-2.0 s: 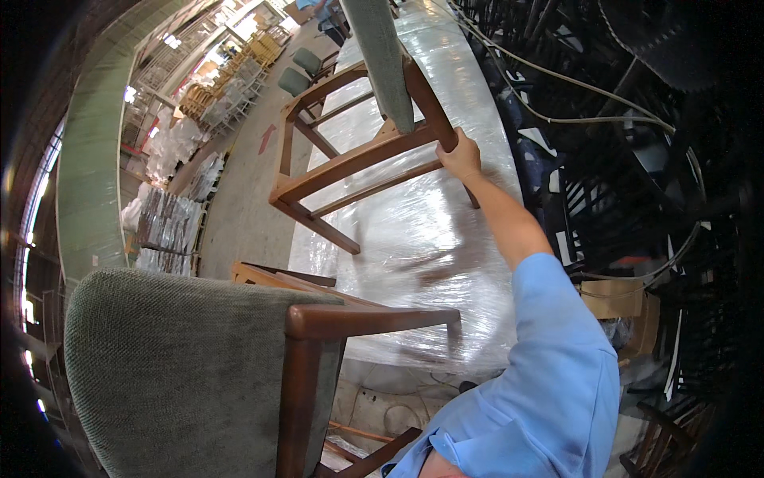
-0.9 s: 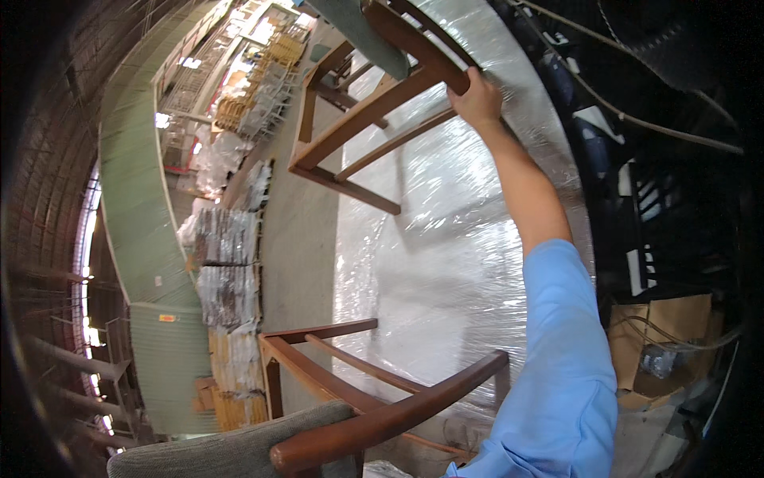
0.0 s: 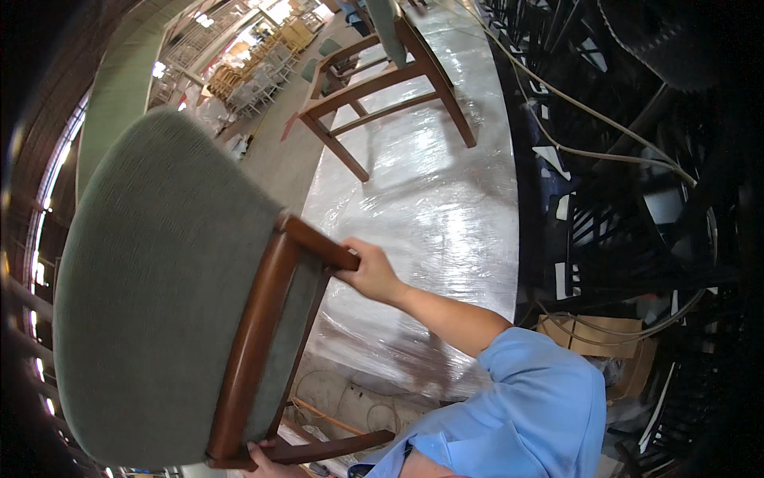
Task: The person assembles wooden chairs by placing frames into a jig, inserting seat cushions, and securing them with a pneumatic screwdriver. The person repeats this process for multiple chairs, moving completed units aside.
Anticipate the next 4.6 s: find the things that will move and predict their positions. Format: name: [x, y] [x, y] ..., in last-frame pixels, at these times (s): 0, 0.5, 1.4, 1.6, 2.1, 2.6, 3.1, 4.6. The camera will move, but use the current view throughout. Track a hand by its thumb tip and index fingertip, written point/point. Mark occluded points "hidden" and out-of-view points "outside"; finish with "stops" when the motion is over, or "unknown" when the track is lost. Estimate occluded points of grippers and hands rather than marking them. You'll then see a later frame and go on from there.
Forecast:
wooden chair with green padded backrest: [245, 323] [279, 225] [349, 193] stops
left hand: [250, 446]/[238, 444] [251, 352]/[237, 352] [374, 325]/[366, 318] [397, 387]/[394, 385] outside outside outside outside
right hand: [332, 277]/[337, 257] [361, 149]/[366, 138] [466, 167]/[469, 175] [494, 228]/[493, 236] outside outside outside outside

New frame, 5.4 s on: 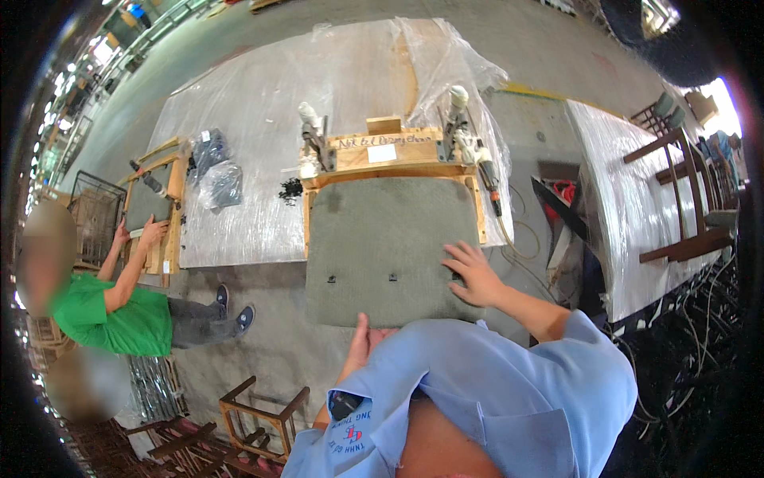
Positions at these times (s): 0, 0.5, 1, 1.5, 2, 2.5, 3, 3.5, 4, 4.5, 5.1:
green cushion with three black clips: [393, 251] [390, 223] [387, 212] [388, 203] [383, 208] [372, 225] stops
left hand: [363, 317]/[392, 314] [290, 261]/[296, 263] [299, 253]/[302, 253] [301, 243]/[302, 248] [344, 303]/[339, 306] [386, 390]/[394, 397] [374, 343]/[374, 345] [392, 356]/[392, 359] [329, 382]/[333, 380] [346, 445]/[349, 441] [258, 387]/[261, 380]
right hand: [454, 287]/[444, 263] [461, 254]/[468, 243] [453, 257]/[458, 239] [457, 229]/[460, 213] [459, 227]/[460, 211] [434, 230]/[432, 215] [361, 319]/[365, 315] [372, 303]/[375, 299] [298, 333]/[303, 330] [244, 377]/[243, 371] [257, 458]/[260, 462]

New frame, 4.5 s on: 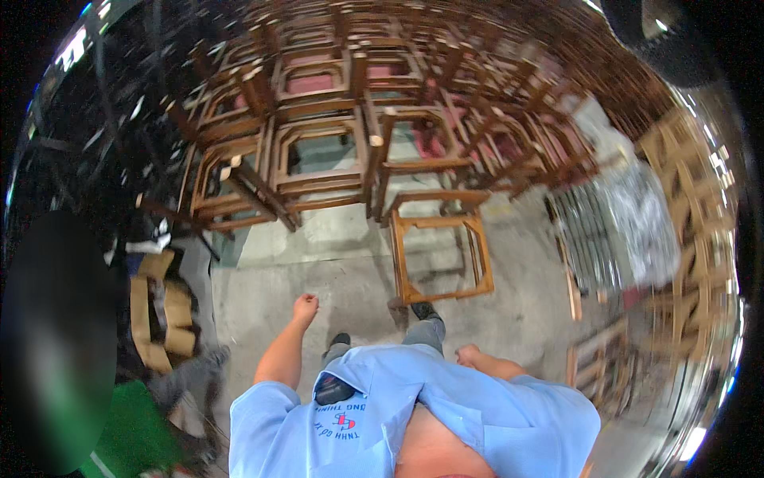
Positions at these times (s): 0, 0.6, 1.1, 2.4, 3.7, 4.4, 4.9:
bare wooden chair frame: [439, 249] [446, 245] [439, 278] [200, 418] [251, 422] outside outside
left hand: [316, 298]/[316, 298] [417, 386]/[415, 389] [426, 394]/[425, 395] [281, 423]/[272, 435] [274, 443]/[283, 449] outside outside
right hand: [454, 350]/[455, 355] [449, 211]/[448, 200] [446, 240]/[442, 238] [187, 381]/[190, 380] [207, 343]/[219, 344] outside outside

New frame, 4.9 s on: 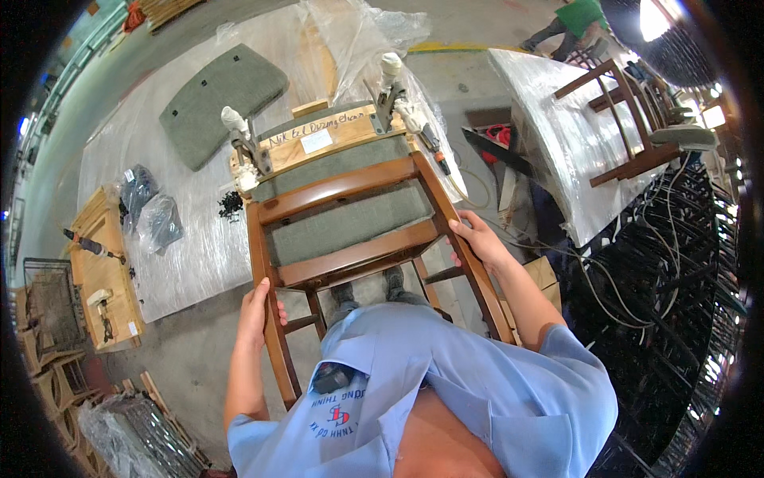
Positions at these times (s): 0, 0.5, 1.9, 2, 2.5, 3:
bare wooden chair frame: [358, 257] [366, 248] [342, 246] [343, 250] [342, 244] [359, 256]
metal toggle clamp with white-wrapped handle: [245, 147] [245, 147] [245, 147] [245, 147] [245, 147] [257, 169]
left hand: [265, 277]/[274, 294] [266, 272]/[278, 292] [271, 239]/[290, 249] [274, 242]/[295, 250] [271, 235]/[283, 238] [278, 235]/[283, 244]
right hand: [452, 221]/[451, 219] [442, 209]/[441, 213] [282, 205]/[280, 176] [283, 215]/[277, 183] [268, 185]/[273, 160] [221, 111]/[240, 110]

